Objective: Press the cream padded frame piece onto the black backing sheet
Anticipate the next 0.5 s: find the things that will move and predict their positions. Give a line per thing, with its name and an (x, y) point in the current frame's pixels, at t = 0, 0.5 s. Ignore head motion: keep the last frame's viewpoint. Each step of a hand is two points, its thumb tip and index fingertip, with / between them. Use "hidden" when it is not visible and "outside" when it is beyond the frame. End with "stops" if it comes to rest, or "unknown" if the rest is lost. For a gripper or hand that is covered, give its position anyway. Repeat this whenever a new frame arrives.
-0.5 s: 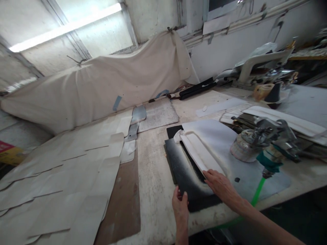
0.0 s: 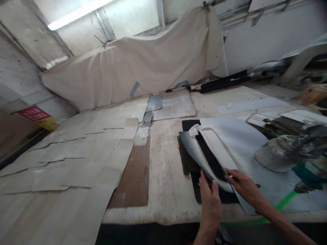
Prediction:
left hand: (213, 181)/(202, 171) (204, 181)/(208, 177)

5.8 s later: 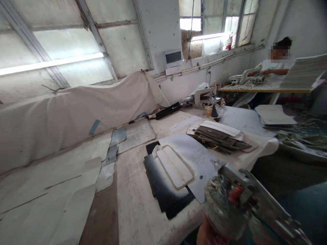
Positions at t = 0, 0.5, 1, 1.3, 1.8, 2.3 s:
spray gun with canister and green hose: hidden (244, 213) (233, 196) (227, 189) (221, 191) (220, 189)

